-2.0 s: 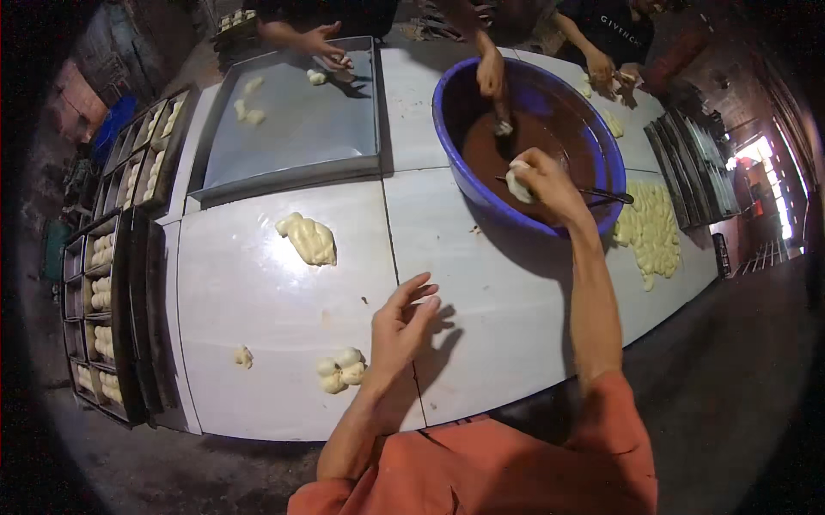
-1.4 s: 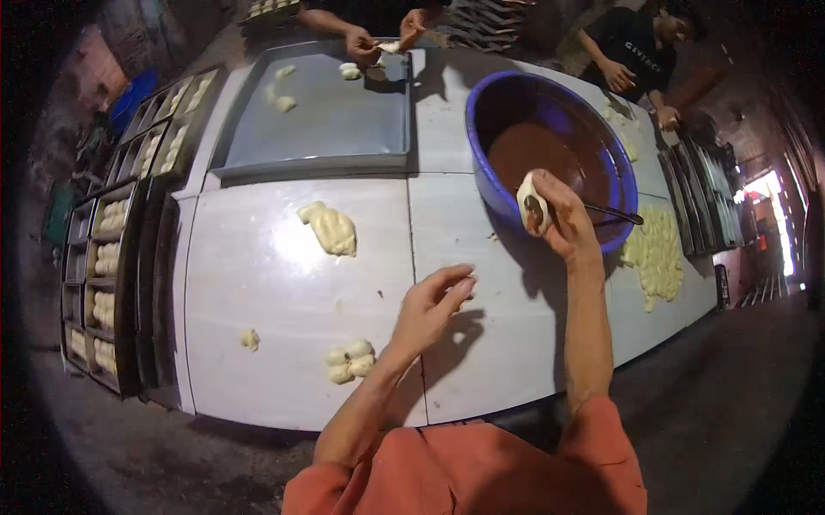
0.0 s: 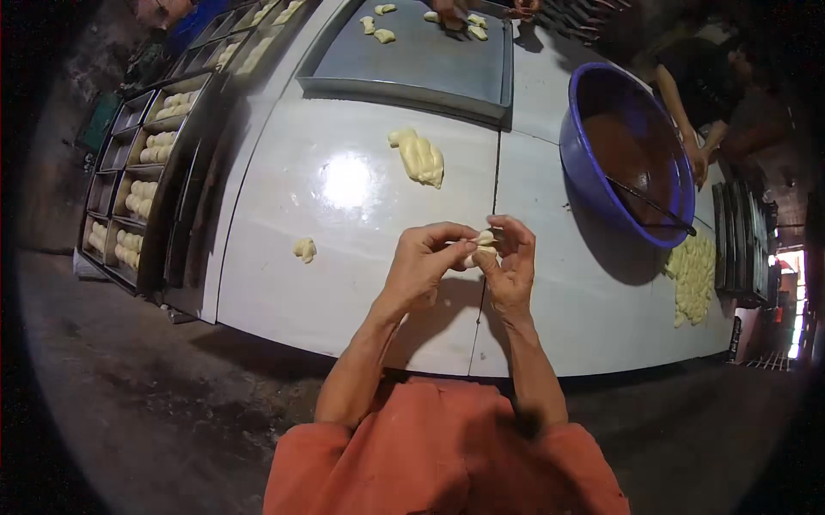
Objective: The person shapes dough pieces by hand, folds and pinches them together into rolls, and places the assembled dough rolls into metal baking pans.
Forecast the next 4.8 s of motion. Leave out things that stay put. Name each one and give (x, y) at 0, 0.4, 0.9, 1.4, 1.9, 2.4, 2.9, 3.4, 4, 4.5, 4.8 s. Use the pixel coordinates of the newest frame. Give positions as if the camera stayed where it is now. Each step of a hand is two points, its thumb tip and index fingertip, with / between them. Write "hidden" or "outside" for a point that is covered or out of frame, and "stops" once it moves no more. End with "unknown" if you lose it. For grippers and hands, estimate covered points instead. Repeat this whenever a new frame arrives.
large dough lump: (419, 158) (419, 158) (419, 158) (419, 158) (414, 158) (425, 156) (417, 193) (429, 188) (414, 193) (404, 200) (413, 195)
filled dough roll: (483, 245) (478, 268) (450, 291) stops
oblong dough piece: hidden hidden hidden hidden hidden hidden hidden (491, 180) (478, 165) stops
left hand: (470, 240)/(474, 234) (478, 256)/(480, 250) (434, 301)/(431, 249) (436, 304)/(434, 241) (413, 166)/(394, 147) (419, 164)/(405, 160) (410, 182)/(412, 157) (432, 199)/(438, 179) (418, 185)/(403, 150) (397, 192)/(387, 178) (404, 178)/(403, 178)
right hand: (480, 246)/(486, 231) (482, 246)/(484, 252) (464, 291)/(463, 275) (456, 277)/(460, 259) (429, 147)/(443, 132) (428, 119)/(432, 119) (446, 196)/(449, 185) (481, 190)/(480, 183) (519, 170)/(520, 158) (411, 174)/(417, 161) (413, 180)/(419, 175)

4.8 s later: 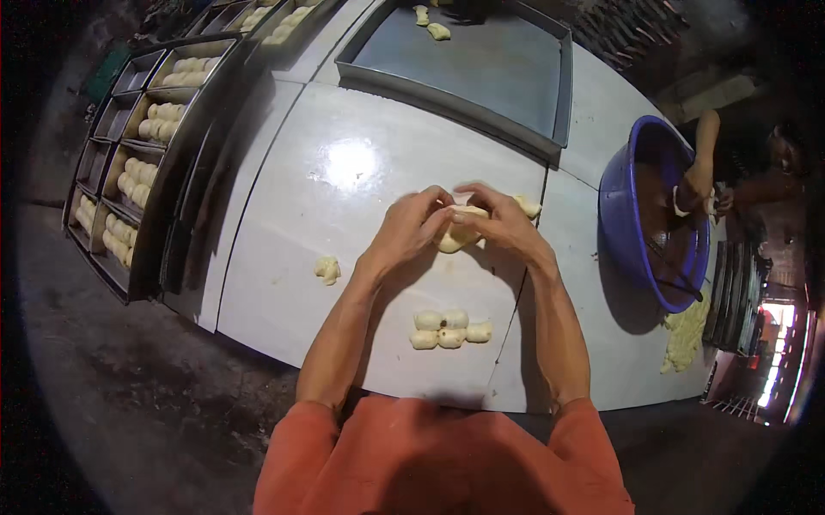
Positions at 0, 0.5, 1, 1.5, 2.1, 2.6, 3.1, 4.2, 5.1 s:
large dough lump: (459, 228) (480, 223) (474, 227) (480, 226) (452, 224) (465, 231) (469, 241) (477, 249) (454, 230)
left hand: (452, 207)/(448, 204) (453, 216)/(449, 214) (469, 225)/(461, 185) (484, 239)/(481, 208) (463, 238)/(436, 192) (454, 232)/(455, 219) (472, 235)/(472, 227) (474, 246)/(473, 234) (460, 236)/(465, 201)
right hand: (461, 210)/(463, 202) (510, 194)/(509, 184) (499, 231)/(501, 219) (656, 242)/(635, 227) (473, 215)/(476, 195) (477, 225)/(473, 221) (483, 230)/(477, 222) (504, 241)/(496, 242) (521, 237)/(510, 236)

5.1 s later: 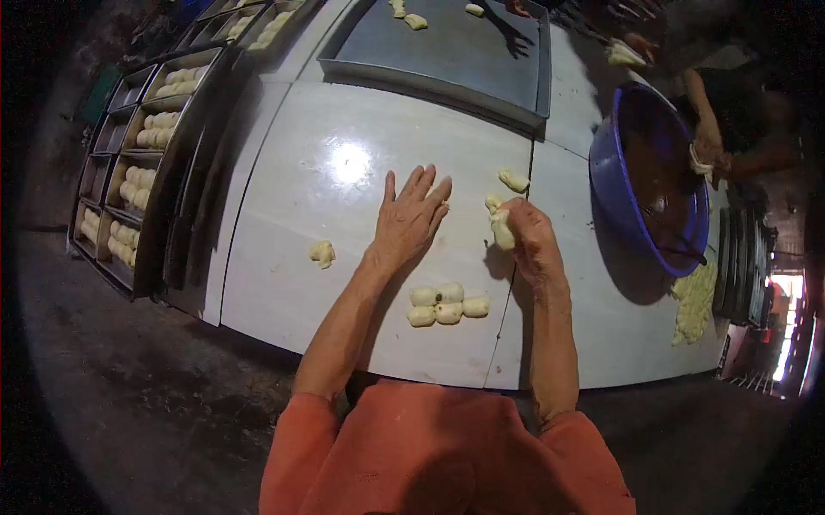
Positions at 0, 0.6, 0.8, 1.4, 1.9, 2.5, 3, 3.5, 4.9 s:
filled dough piece: (503, 230) (531, 228) (572, 239) (640, 206) (635, 206) (562, 228) (514, 239) (520, 246) (478, 289)
left hand: (450, 213)/(452, 178) (520, 229)/(510, 198) (580, 239)/(569, 187) (566, 265)/(559, 233) (552, 272)/(545, 249) (539, 219)/(541, 215) (516, 213)/(510, 206) (515, 236)/(520, 224) (456, 312)/(447, 247)
right hand: (507, 205)/(498, 206) (528, 225)/(531, 217) (567, 241)/(571, 227) (642, 195)/(638, 193) (634, 197)/(624, 199) (579, 244)/(576, 203) (512, 235)/(509, 225) (525, 241)/(533, 228) (494, 223)/(503, 200)

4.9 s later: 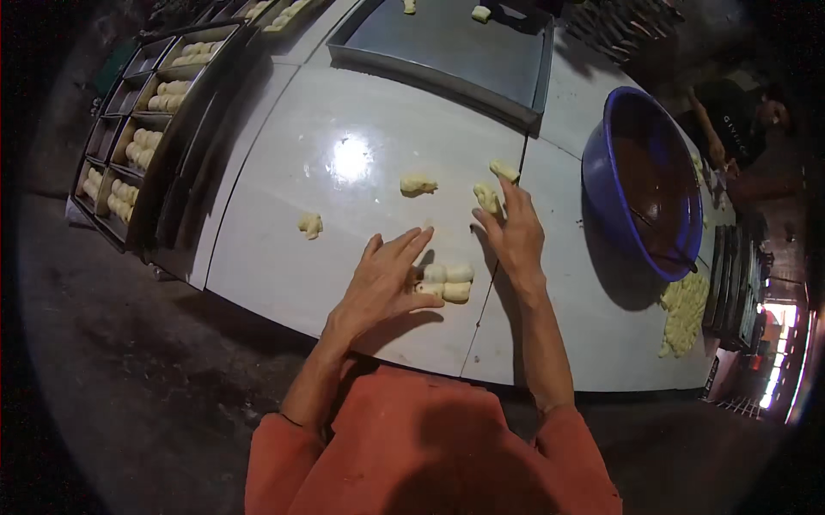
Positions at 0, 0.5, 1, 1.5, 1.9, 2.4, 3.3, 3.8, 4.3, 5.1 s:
lumpy dough piece: (486, 198) (470, 222) (472, 233) (452, 243) (484, 248) (517, 255) (630, 215) (632, 207) (633, 199) (503, 227)
left hand: (436, 294)/(432, 226) (462, 223)/(459, 213) (473, 220)/(472, 220) (444, 229)/(443, 223) (368, 217)/(367, 213) (333, 219)/(299, 180) (543, 271)/(533, 215) (475, 273)/(474, 254) (539, 254)/(536, 232) (490, 207)/(494, 203)
right hand: (481, 209)/(492, 187) (476, 214)/(478, 204) (476, 232)/(476, 227) (452, 238)/(446, 223) (458, 276)/(453, 283) (511, 254)/(515, 238) (648, 210)/(646, 200) (601, 204)/(599, 200) (650, 181)/(647, 176) (492, 237)/(514, 207)

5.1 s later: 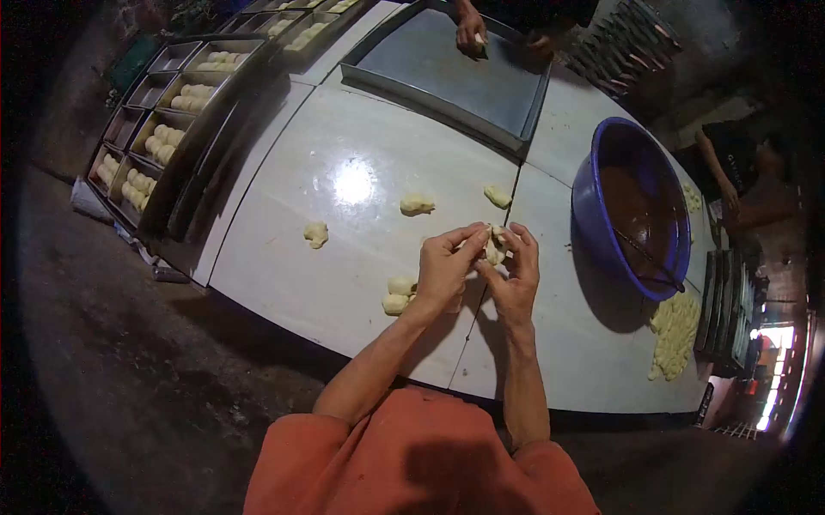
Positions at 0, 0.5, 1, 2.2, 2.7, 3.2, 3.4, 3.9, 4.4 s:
oblong dough piece: (496, 196) (496, 196) (496, 196) (496, 196) (487, 209) (429, 233) (367, 234) (382, 246) (429, 221)
lumpy dough piece: (494, 246) (488, 252) (489, 266) (474, 303) stops
small dough scrap: (316, 234) (316, 234) (316, 234) (316, 234) (316, 234) (328, 228) (346, 254) (363, 253) (361, 244)
left hand: (482, 227)/(486, 224) (494, 227)/(492, 228) (484, 253)/(492, 250) (457, 314)/(463, 268) (425, 254)/(416, 228) (331, 231)/(323, 221) (361, 239)/(353, 231) (375, 246)/(372, 218) (391, 256)/(362, 209)
right hand: (483, 255)/(504, 228) (494, 252)/(490, 240) (497, 252)/(504, 250) (494, 265)/(499, 251) (496, 201)/(490, 195) (436, 213)/(427, 214) (363, 228)/(362, 223) (376, 246)/(378, 236) (431, 214)/(429, 206)

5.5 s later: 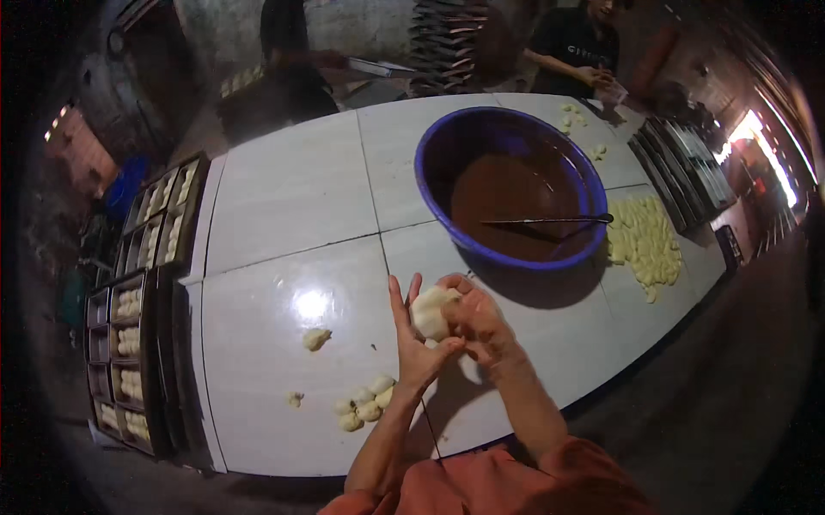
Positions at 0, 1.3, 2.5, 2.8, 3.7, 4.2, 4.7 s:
cluster of dough rolls: (365, 403) (365, 403) (365, 403) (365, 403) (387, 393) (373, 401) (355, 417)
oblong dough piece: (433, 313) (428, 307) (402, 352) (396, 366) (404, 373) hidden hidden
left hand: (455, 333)/(392, 276) (402, 305)/(408, 298) (396, 349)/(402, 336) (387, 355)/(391, 344) (388, 420)/(355, 370) (373, 417)/(355, 383) (353, 432)/(344, 408)
right hand: (454, 295)/(444, 284) (429, 318)/(429, 288) (396, 336)/(406, 332) (396, 366)/(397, 350) (408, 407)/(390, 356) (387, 411)/(369, 379) (369, 426)/(360, 407)

